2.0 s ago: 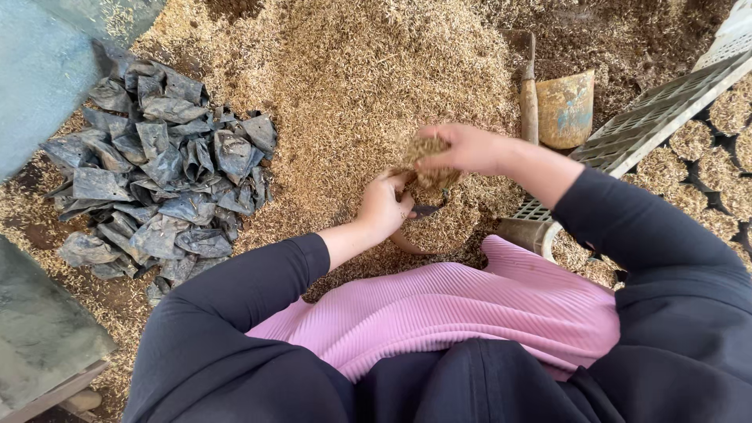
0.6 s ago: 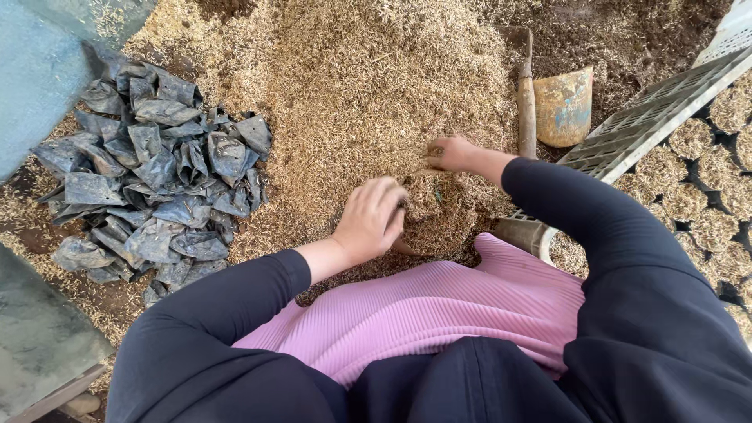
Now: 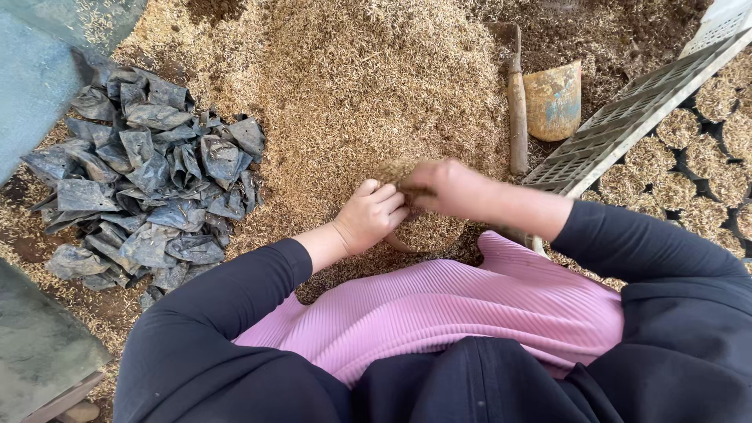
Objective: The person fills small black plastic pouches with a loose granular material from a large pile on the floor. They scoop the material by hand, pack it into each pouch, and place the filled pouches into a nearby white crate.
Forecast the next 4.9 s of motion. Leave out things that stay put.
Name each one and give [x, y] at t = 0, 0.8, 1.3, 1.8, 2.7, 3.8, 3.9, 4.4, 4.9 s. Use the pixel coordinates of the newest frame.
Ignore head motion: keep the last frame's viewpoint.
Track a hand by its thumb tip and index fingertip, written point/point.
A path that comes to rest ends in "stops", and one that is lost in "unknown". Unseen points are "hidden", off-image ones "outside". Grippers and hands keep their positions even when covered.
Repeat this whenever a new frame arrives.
left hand: [398, 221]/[403, 210] [404, 231]/[406, 221] [402, 234]/[408, 221] [412, 234]/[411, 222] [397, 191]/[392, 188] [392, 191]/[386, 190] [394, 191]/[388, 190] [395, 189]/[390, 189] [395, 200]/[396, 193]
right hand: [414, 203]/[404, 192] [417, 197]/[407, 180] [527, 278]/[513, 264] unknown

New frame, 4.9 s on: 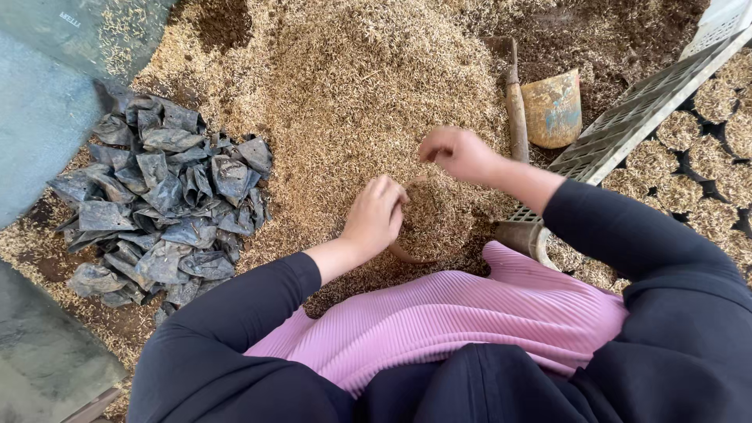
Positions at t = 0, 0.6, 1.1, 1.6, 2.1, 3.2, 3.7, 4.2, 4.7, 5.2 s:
left hand: [399, 211]/[400, 204] [414, 224]/[413, 213] [405, 195]/[404, 192] [397, 197]/[394, 196] [399, 200]/[395, 200] [405, 225]/[406, 219] [415, 236]/[421, 225] [402, 231]/[405, 223] [408, 236]/[410, 225] [410, 237]/[411, 228]
right hand: [434, 164]/[422, 167] [424, 177]/[410, 167] [429, 209]/[413, 192] [432, 214]/[412, 206] [429, 199]/[414, 190] [438, 219]/[418, 209] [428, 165]/[425, 151] [427, 202]/[411, 188] [438, 209]/[418, 205] [431, 242]/[412, 202]

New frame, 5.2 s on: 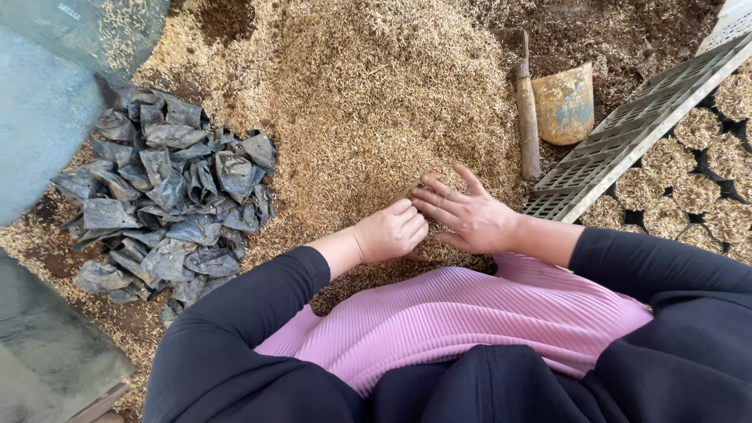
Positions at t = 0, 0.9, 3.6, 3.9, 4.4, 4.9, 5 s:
small black plastic pouch: [110, 214] [110, 214] [110, 214] [89, 210] [227, 140] [372, 163] [383, 174]
left hand: [416, 236]/[417, 227] [419, 195]/[407, 184] [209, 197]/[204, 192] [142, 199]/[99, 178] [232, 124]/[232, 133] [355, 159]/[351, 153] [362, 168]/[369, 165]
right hand: [438, 241]/[418, 200] [434, 191]/[423, 175] [495, 55]/[488, 41] [479, 81]/[468, 75] [412, 136]/[403, 128] [396, 155]/[369, 142] [408, 181]/[387, 171]

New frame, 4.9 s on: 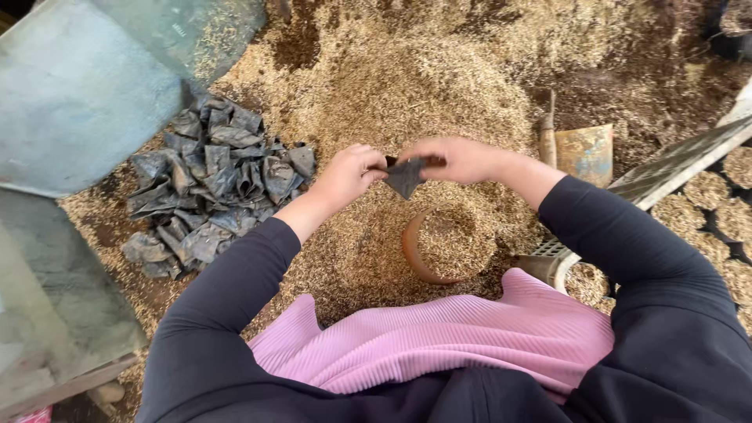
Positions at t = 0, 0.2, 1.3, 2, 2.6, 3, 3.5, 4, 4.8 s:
small black plastic pouch: [404, 175] [412, 187] [389, 162] [382, 182] [442, 213] [431, 219] [439, 216] [455, 224] [452, 214]
left hand: [386, 176]/[383, 170] [391, 185]/[398, 183] [375, 170]/[389, 151] [367, 189]/[376, 176] [430, 220]/[430, 215] [426, 224]/[426, 227] [426, 231]/[432, 204] [436, 227]/[454, 213] [437, 222]/[448, 208]
right hand: [424, 177]/[402, 163] [431, 202]/[413, 191] [390, 180]/[405, 160] [410, 215]/[404, 176] [426, 174]/[431, 154] [440, 225]/[427, 201] [474, 181]/[449, 181] [448, 191]/[453, 160] [469, 166]/[485, 140]

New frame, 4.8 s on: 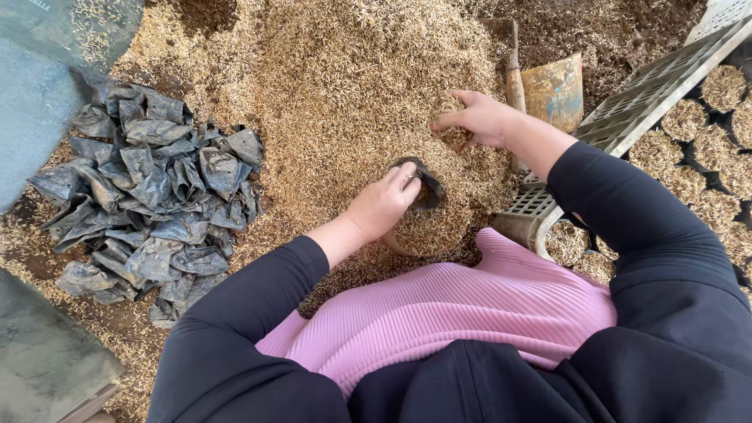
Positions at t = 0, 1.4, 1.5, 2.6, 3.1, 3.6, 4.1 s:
small black plastic pouch: [421, 186] [407, 183] [415, 180] [412, 183] [406, 185] stops
left hand: [406, 195]/[416, 178] [401, 193]/[393, 184] [397, 195]/[391, 184] [406, 184]/[412, 177] [374, 190]/[359, 167] [378, 182]/[387, 167] [394, 191]/[398, 170]
right hand: [433, 127]/[447, 92] [420, 193]/[407, 183] [432, 151]/[422, 150] [424, 138]/[418, 112] [414, 132]/[406, 115] [411, 189]/[392, 149] [421, 185]/[411, 164]

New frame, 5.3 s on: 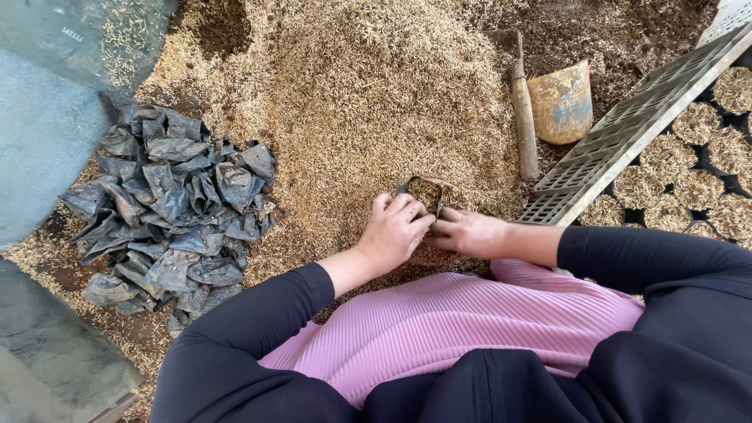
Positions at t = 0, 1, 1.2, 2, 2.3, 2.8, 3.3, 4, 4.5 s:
left hand: [423, 232]/[428, 217] [402, 195]/[412, 183] [400, 203]/[409, 184] [399, 220]/[408, 210] [404, 218]/[407, 210] [405, 216]/[409, 208] [406, 223]/[411, 212] [417, 218]/[417, 212] [406, 226]/[412, 217]
right hand: [455, 246]/[426, 242] [434, 207]/[421, 206] [444, 149]/[429, 155] [425, 193]/[408, 171] [434, 208]/[414, 193] [435, 213]/[424, 203] [431, 212]/[415, 205] [429, 194]/[418, 189] [435, 220]/[424, 211]

